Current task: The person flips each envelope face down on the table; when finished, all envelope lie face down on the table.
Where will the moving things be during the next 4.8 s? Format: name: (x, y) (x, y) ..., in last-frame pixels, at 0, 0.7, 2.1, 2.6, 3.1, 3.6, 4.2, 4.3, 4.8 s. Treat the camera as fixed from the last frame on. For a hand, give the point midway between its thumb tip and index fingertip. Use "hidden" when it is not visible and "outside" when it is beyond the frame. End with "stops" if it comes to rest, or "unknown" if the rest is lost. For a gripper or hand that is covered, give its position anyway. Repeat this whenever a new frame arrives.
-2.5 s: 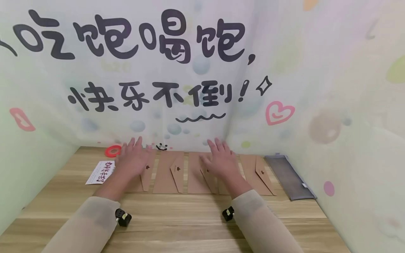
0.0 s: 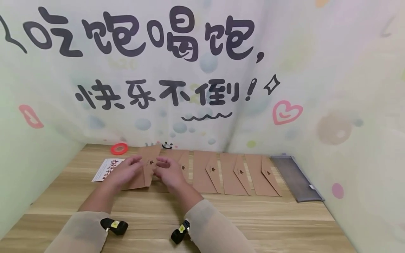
brown kraft envelope: (142, 167) (147, 160) (140, 166) stops
left hand: (143, 159) (153, 160) (127, 160) (133, 159) (161, 156) (168, 160) (170, 163) (171, 163) (180, 162)
right hand: (154, 163) (151, 162) (148, 168) (152, 163) (186, 157) (191, 160) (192, 159) (192, 158) (185, 160)

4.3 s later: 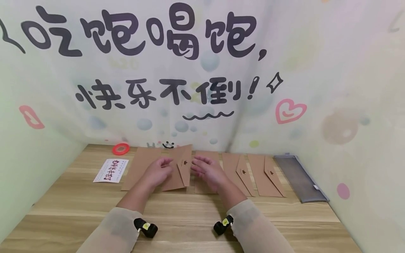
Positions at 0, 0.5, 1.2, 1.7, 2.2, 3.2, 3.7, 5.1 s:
left hand: (173, 164) (181, 162) (183, 156) (176, 154) (167, 159) (170, 162) (193, 161) (204, 167)
right hand: (194, 159) (186, 160) (180, 163) (181, 168) (186, 166) (188, 164) (210, 159) (222, 165)

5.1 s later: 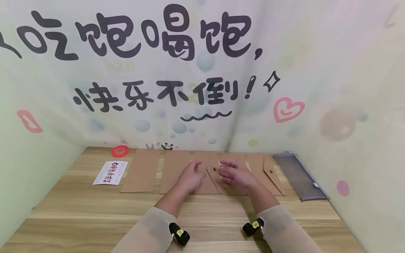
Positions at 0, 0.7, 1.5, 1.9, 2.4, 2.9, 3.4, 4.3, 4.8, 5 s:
left hand: (203, 167) (207, 169) (220, 168) (218, 165) (212, 162) (205, 164) (200, 163) (202, 166) (203, 166) (212, 167)
right hand: (221, 165) (223, 162) (218, 162) (216, 162) (211, 168) (217, 166) (219, 166) (220, 165) (223, 162) (234, 159)

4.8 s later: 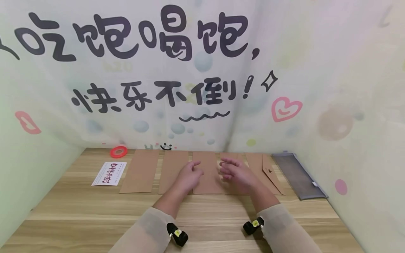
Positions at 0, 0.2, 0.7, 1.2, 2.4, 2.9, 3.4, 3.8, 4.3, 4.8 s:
left hand: (202, 166) (210, 167) (229, 169) (232, 172) (231, 172) (234, 175) (242, 177) (244, 173) (241, 170) (236, 168)
right hand: (222, 162) (232, 159) (252, 163) (252, 165) (250, 166) (251, 166) (246, 165) (241, 165) (239, 168) (243, 169)

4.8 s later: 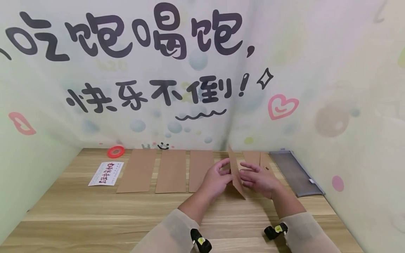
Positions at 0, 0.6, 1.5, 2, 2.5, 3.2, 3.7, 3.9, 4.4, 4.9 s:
left hand: (233, 166) (226, 171) (244, 176) (258, 174) (262, 174) (268, 171) (268, 167) (267, 167) (261, 169) (256, 172)
right hand: (240, 167) (244, 165) (262, 160) (273, 162) (274, 162) (269, 157) (262, 158) (261, 158) (267, 161) (270, 161)

